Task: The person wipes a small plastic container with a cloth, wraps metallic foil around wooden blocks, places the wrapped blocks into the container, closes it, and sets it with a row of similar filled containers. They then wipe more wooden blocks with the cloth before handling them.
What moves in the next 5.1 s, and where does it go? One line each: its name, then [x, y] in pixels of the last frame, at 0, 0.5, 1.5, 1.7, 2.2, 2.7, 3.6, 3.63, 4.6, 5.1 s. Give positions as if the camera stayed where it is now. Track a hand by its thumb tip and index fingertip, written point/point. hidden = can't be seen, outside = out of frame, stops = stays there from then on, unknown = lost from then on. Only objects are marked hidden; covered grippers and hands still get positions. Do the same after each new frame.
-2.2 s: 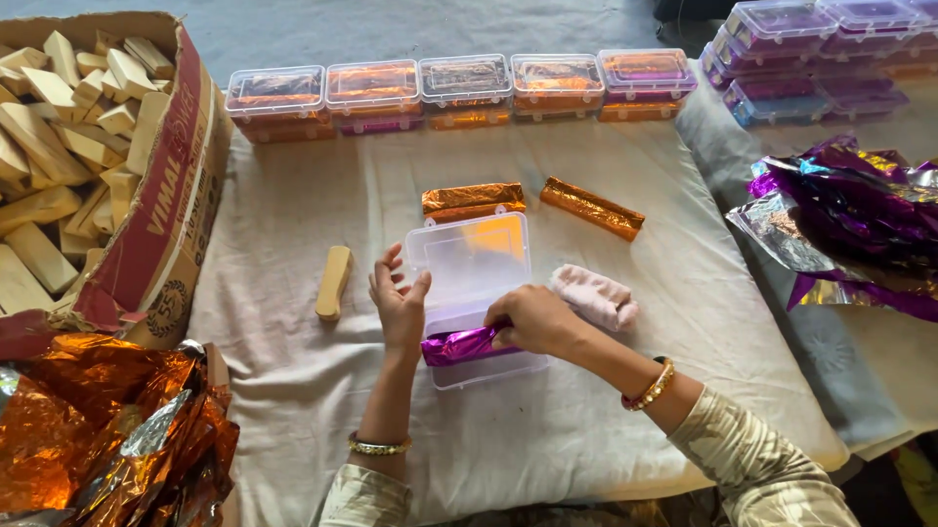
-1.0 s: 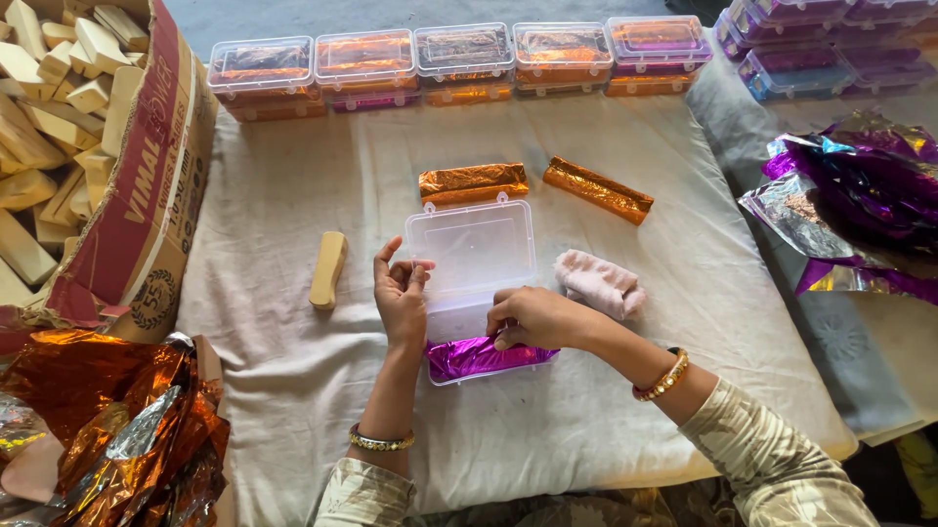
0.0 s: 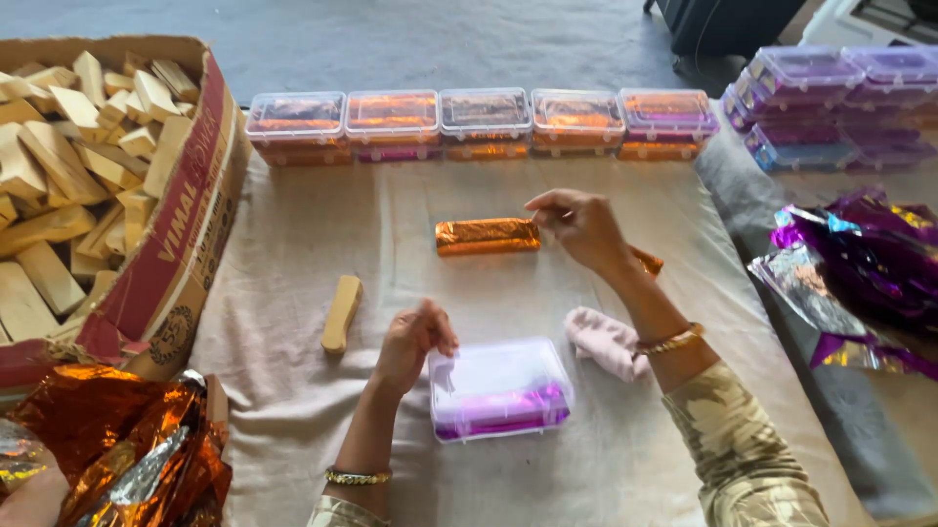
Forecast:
clear plastic container with hinged lid: [498, 389] [498, 389] [498, 389] [498, 389] [498, 389] [498, 389] [498, 389] [498, 389] [528, 387] [530, 368]
orange foil-wrapped block: [487, 236] [490, 243] [482, 248] [470, 257] [472, 266] [499, 296] [552, 327] [556, 324] [602, 398] [528, 366]
left hand: [418, 297]/[441, 324] [478, 273]/[486, 260] [471, 260]/[471, 243] [469, 260]/[469, 245] [472, 278]/[467, 257] [500, 311]/[496, 283] [535, 341]/[520, 290] [532, 350]/[514, 288] [475, 306]/[476, 274] [478, 303]/[470, 274]
right hand: [537, 216]/[529, 208] [493, 228]/[488, 219] [491, 242]/[489, 235] [482, 252]/[482, 236] [488, 270]/[488, 254] [517, 298]/[514, 283] [574, 318]/[572, 309] [579, 316]/[576, 307] [638, 395]/[620, 363] [539, 383]/[541, 356]

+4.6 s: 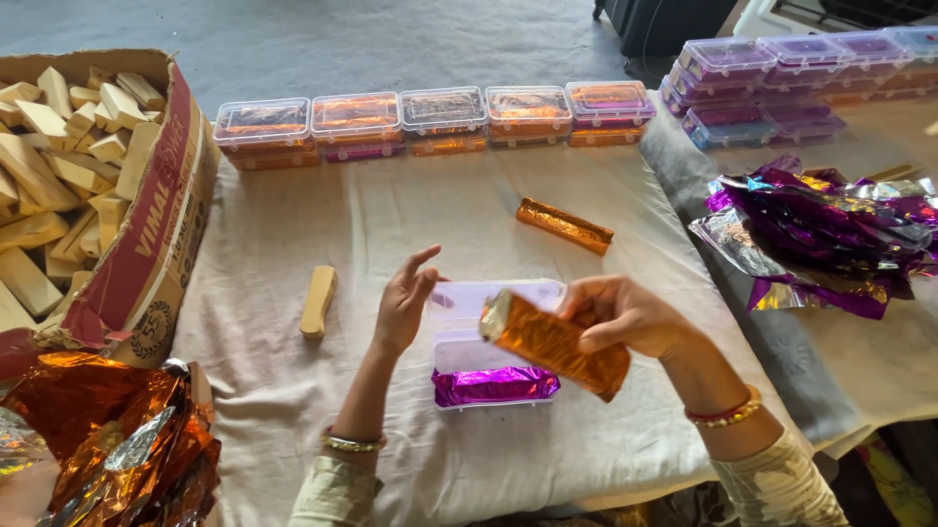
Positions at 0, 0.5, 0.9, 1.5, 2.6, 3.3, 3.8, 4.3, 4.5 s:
clear plastic container with hinged lid: [495, 351] [496, 333] [496, 331] [492, 328] [495, 328] [478, 311] [475, 314] [487, 292] [491, 294]
purple foil-wrapped block: [495, 385] [495, 385] [495, 385] [495, 385] [495, 385] [479, 331] [476, 328] [487, 309] [492, 312]
orange foil-wrapped block: [554, 344] [492, 329] [487, 350] [485, 348] [487, 345] [478, 295] [474, 296] [487, 277] [489, 279]
left hand: [440, 277]/[441, 250] [444, 276]/[435, 250] [446, 278]/[436, 250] [444, 277]/[434, 250] [443, 276]/[435, 253] [409, 297]/[421, 282] [434, 323]/[423, 282] [444, 326]/[422, 271] [450, 329]/[428, 273]
right hand: [585, 338]/[570, 313] [503, 343]/[504, 320] [503, 361]/[498, 335] [500, 353]/[496, 337] [506, 331]/[508, 310] [536, 303]/[532, 291] [518, 344]/[526, 305] [535, 329]/[545, 279] [544, 321]/[551, 277]

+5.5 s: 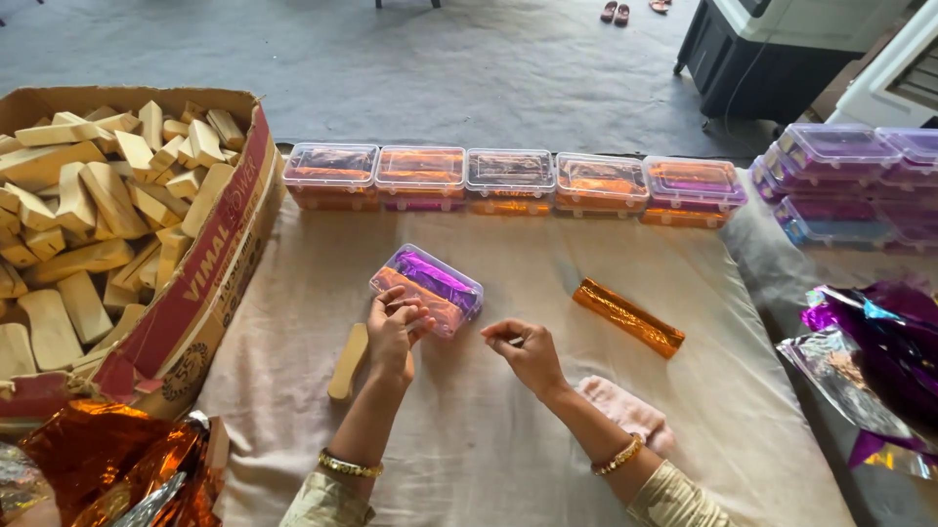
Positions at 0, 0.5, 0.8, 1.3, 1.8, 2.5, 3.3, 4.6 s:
clear plastic container with hinged lid: [427, 288] [424, 290] [425, 288] [443, 313] [451, 325] [447, 323] [439, 302] [322, 152]
purple foil-wrapped block: [437, 278] [432, 277] [433, 274] [435, 312] [445, 330] [445, 332] [435, 314] [320, 157]
orange foil-wrapped block: [416, 299] [415, 298] [416, 298] [452, 298] [458, 311] [450, 304] [443, 284] [325, 138]
left hand: [413, 309]/[404, 290] [411, 307]/[395, 290] [408, 309]/[394, 294] [382, 312]/[413, 307] [420, 320]/[413, 328] [424, 331]/[405, 328] [428, 318]/[431, 314] [315, 159]/[269, 181]
right hand: [489, 336]/[483, 331] [453, 288]/[475, 290] [456, 287]/[471, 289] [477, 341]/[465, 315] [487, 363]/[472, 344] [504, 343]/[519, 304] [499, 347]/[508, 310] [490, 373]/[485, 350]

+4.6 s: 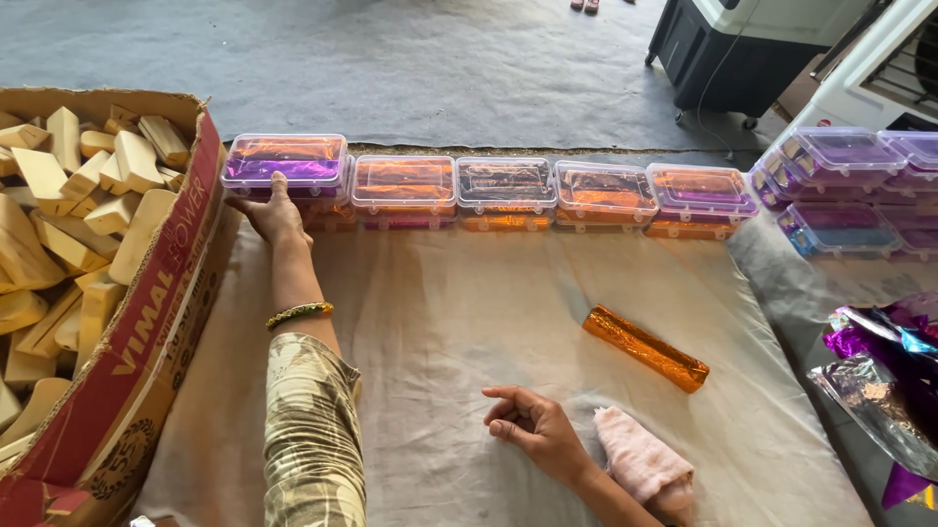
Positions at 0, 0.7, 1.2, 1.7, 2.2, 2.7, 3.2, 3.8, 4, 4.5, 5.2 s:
clear plastic container with hinged lid: [286, 165] [284, 162] [282, 187] stops
purple foil-wrapped block: [283, 171] [280, 166] [279, 194] stops
orange foil-wrapped block: [289, 149] [287, 146] [284, 169] stops
curved wooden block: [325, 419] [325, 419] [325, 419] [382, 418] [442, 418] [504, 422] [498, 433] [366, 399] [371, 401] [371, 408] [370, 422]
left hand: [278, 173]/[225, 198] [265, 179]/[234, 197] [416, 302]/[412, 289] [383, 424]/[357, 384] [443, 424]/[406, 359] [488, 436]/[477, 424] [506, 447]/[503, 409] [382, 408]/[362, 378] [391, 405]/[369, 377] [387, 410]/[369, 388] [373, 420]/[324, 359]
right hand: [493, 425]/[485, 394] [488, 421]/[480, 396] [494, 415]/[486, 396] [505, 422]/[500, 407] [484, 452]/[479, 407] [526, 420]/[532, 388] [523, 419]/[514, 403] [473, 466]/[463, 448] stops

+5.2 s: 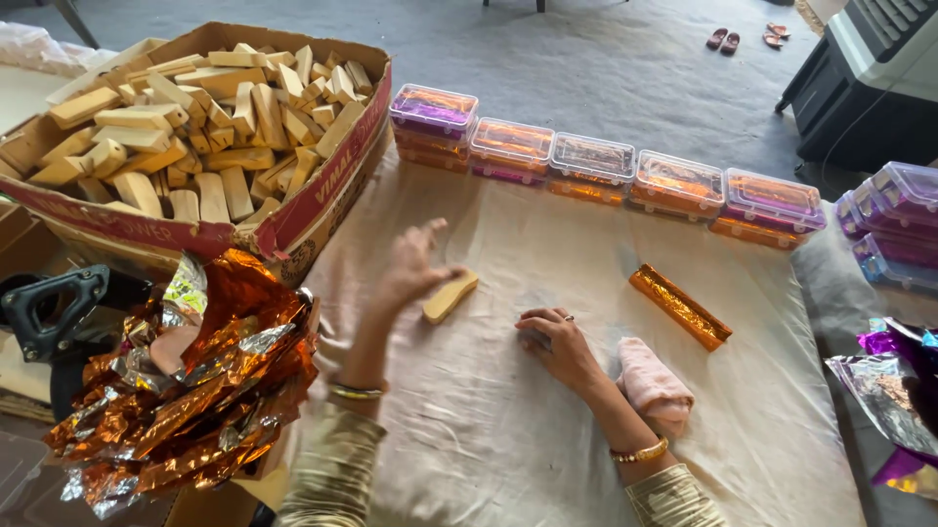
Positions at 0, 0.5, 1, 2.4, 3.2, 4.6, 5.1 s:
pale pink cloth: [654, 385] [654, 385] [654, 385] [654, 385] [627, 357] [594, 359] [606, 357]
left hand: [462, 271]/[438, 223] [335, 129]/[318, 109] [341, 130]/[334, 130] [550, 316]/[544, 283] [559, 296]/[553, 274] [573, 359]/[596, 334] [572, 365]/[605, 322]
right hand: [525, 341]/[520, 326] [525, 346]/[520, 329] [525, 342]/[519, 325] [595, 295]/[593, 286] [643, 349]/[638, 325] [608, 338]/[617, 321] [658, 321]/[660, 317]

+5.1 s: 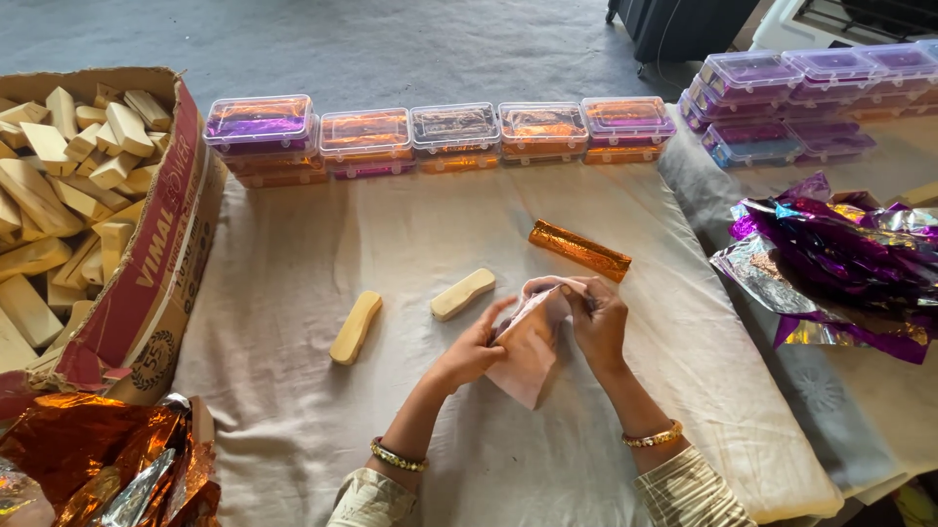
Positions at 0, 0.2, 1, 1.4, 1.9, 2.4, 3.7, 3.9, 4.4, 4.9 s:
pale pink cloth: [531, 340] [541, 356] [542, 356] [540, 365] [534, 367] [529, 374] [514, 353] [505, 343] [525, 298] [477, 278]
left hand: [502, 358]/[520, 302] [499, 381]/[542, 326] [506, 389]/[519, 382] [515, 389]/[524, 376] [511, 388]/[524, 375] [509, 387]/[522, 371] [489, 329]/[477, 293] [486, 322]/[472, 289] [464, 317]/[443, 291] [460, 314]/[440, 301]
right hand: [567, 286]/[568, 282] [573, 281]/[581, 272] [570, 293]/[572, 278] [565, 319]/[566, 304] [540, 337]/[549, 310] [549, 350]/[542, 345] [514, 368]/[513, 339] [503, 379]/[504, 328] [538, 310]/[535, 287] [485, 295]/[471, 275]

